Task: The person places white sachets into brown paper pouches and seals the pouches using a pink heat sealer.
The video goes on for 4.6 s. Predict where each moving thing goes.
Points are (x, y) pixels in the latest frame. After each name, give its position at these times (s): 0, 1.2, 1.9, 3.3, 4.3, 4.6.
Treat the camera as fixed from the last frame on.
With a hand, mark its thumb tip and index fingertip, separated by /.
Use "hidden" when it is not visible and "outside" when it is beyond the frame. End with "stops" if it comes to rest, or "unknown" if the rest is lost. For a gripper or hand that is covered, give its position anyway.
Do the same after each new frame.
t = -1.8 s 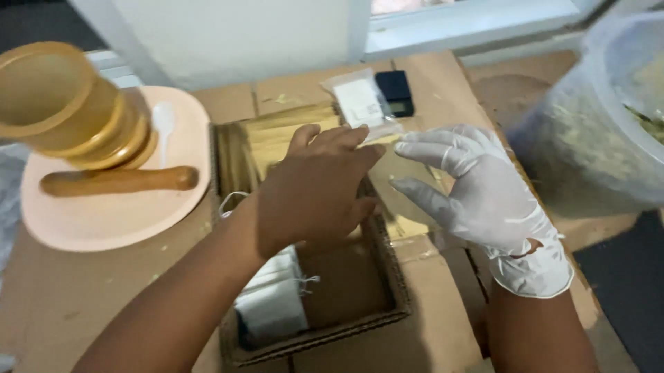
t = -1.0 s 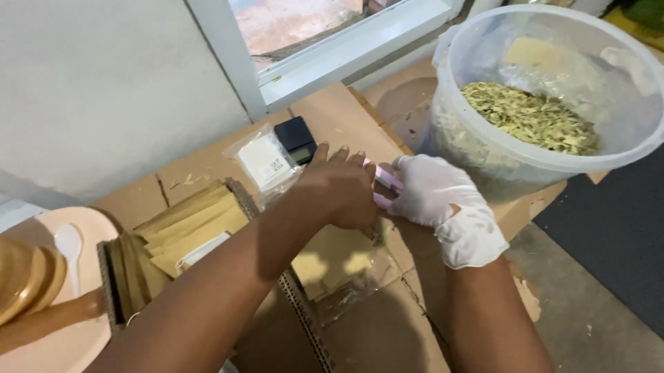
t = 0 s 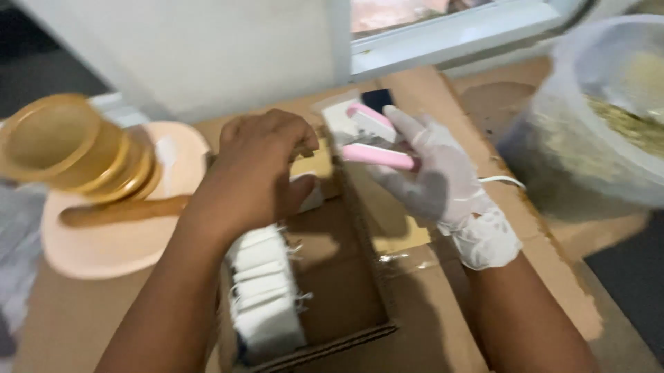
pink heat sealer: (392, 147) (309, 178) (300, 182) (297, 185) (301, 185) (295, 187)
white sachet: (309, 195) (282, 200) (279, 203) (280, 206) (280, 205) (274, 206)
left hand: (305, 189)/(312, 153) (256, 201)/(263, 199) (263, 202)/(262, 207) (271, 205)/(266, 212) (287, 205)/(281, 180) (275, 198)/(276, 195)
right hand: (374, 167)/(386, 111) (299, 195)/(288, 155) (292, 195)/(290, 166) (292, 201)/(282, 166) (291, 196)/(292, 174) (292, 196)/(294, 158)

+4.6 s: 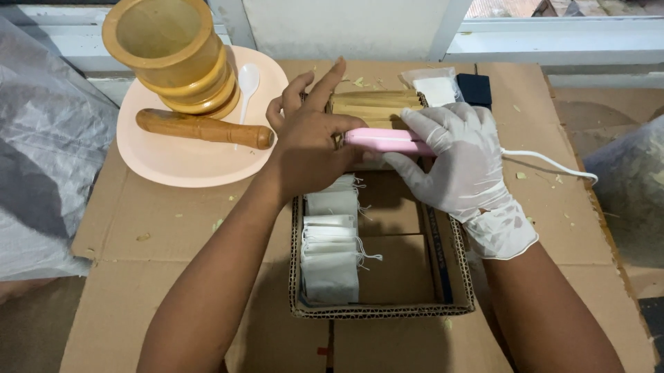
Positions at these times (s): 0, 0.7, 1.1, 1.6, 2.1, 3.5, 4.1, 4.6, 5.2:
left hand: (378, 150)/(371, 149) (376, 153)/(369, 141) (376, 155)/(371, 143) (373, 156)/(368, 135) stops
right hand: (387, 154)/(404, 115) (392, 155)/(407, 129) stops

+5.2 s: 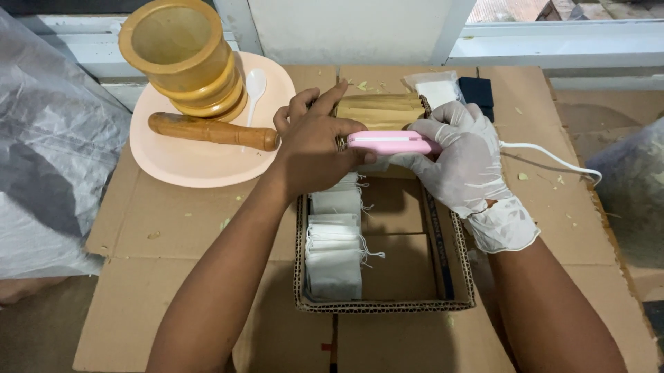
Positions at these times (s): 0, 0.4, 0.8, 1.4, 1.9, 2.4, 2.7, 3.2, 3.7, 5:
pink heat sealer: (413, 143) (417, 145) (418, 145) (422, 144) (421, 145) (421, 145) (421, 145) (420, 145) (419, 144) (429, 142)
left hand: (378, 158)/(371, 135) (373, 156)/(367, 140) (377, 157)/(368, 136) (377, 155)/(367, 132) (375, 157)/(368, 134) (378, 157)/(367, 132) (377, 157)/(369, 134) (378, 159)/(369, 138) (376, 157)/(370, 137) (387, 162)/(369, 113)

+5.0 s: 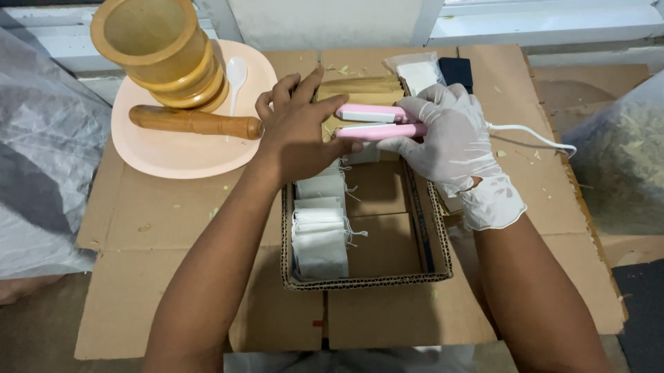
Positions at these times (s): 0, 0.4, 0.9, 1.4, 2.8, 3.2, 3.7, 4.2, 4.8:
pink heat sealer: (405, 123) (450, 105) (531, 116) (528, 129) hidden (524, 154) stops
brown paper pouch: hidden hidden (464, 175) (464, 175) (438, 91) (353, 111) (342, 114) (350, 93) (362, 97)
left hand: (367, 145)/(348, 98) (365, 135)/(349, 79) (469, 144)/(481, 108) (467, 166)/(461, 121) (399, 46)/(396, 42) (353, 156)/(358, 39) (317, 128)/(299, 30) (312, 106)/(305, 71) (337, 116)/(328, 59)
right hand: (383, 145)/(397, 114) (423, 129)/(443, 72) (497, 152)/(529, 137) (500, 149)/(529, 136) (463, 116)/(467, 97) (391, 113)/(387, 87) (375, 120)/(376, 95) (382, 116)/(404, 70) (390, 108)/(401, 73)

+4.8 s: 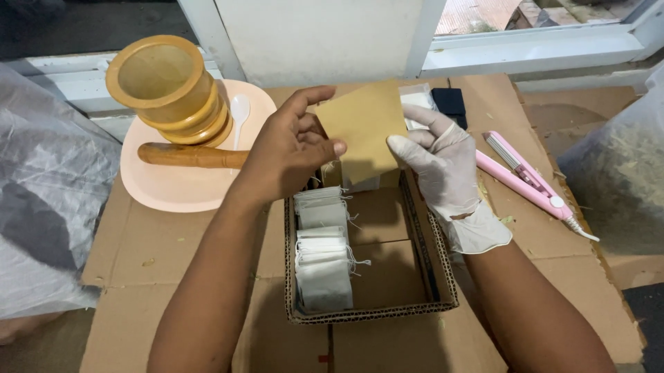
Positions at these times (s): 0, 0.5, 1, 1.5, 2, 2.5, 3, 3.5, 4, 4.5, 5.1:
brown paper pouch: (363, 132) (347, 152) (373, 135) (368, 132) (366, 134) (366, 143) (367, 143) (366, 147) (363, 137) (367, 146) (361, 141)
left hand: (340, 150)/(329, 97) (351, 140)/(337, 118) (389, 194)/(372, 81) (361, 157)/(393, 116) (351, 149)/(396, 122) (335, 154)/(371, 125) (344, 154)/(383, 128) (332, 165)/(377, 116) (334, 163)/(372, 105) (355, 173)/(372, 99) (376, 171)/(355, 103)
right hand: (390, 140)/(399, 106) (387, 157)/(393, 96) (386, 142)/(393, 127) (391, 144)/(392, 109) (386, 145)/(389, 124) (388, 141)/(383, 122) (390, 144)/(393, 121) (392, 151)/(378, 137) (383, 150)/(373, 138) (385, 153)/(365, 139) (391, 140)/(380, 133)

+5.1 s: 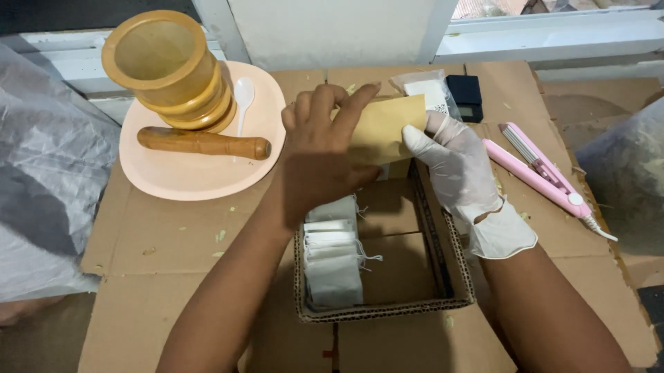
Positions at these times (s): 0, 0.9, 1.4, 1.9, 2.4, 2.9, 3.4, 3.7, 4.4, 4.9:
brown paper pouch: (377, 131) (384, 133) (377, 124) (373, 121) (370, 118) (363, 111) (358, 109) (358, 116) (357, 109) (372, 116)
white sachet: (382, 172) (382, 172) (382, 172) (382, 172) (382, 172) (382, 172) (382, 172) (376, 165) (386, 149) (388, 164)
left hand: (391, 163)/(371, 90) (392, 171)/(389, 90) (383, 151)/(367, 90) (367, 152)/(366, 88) (386, 152)/(363, 85) (384, 144)/(350, 70) (364, 149)/(351, 72) (352, 158)/(355, 74) (361, 154)/(344, 66) (356, 153)/(361, 76)
right hand: (408, 131)/(396, 122) (402, 135)/(387, 124) (410, 128)/(405, 133) (405, 132)/(411, 122) (410, 129)/(409, 112) (417, 124)/(419, 108) (391, 143)/(390, 123) (388, 154)/(413, 154) (418, 133)/(387, 118) (396, 131)/(410, 156)

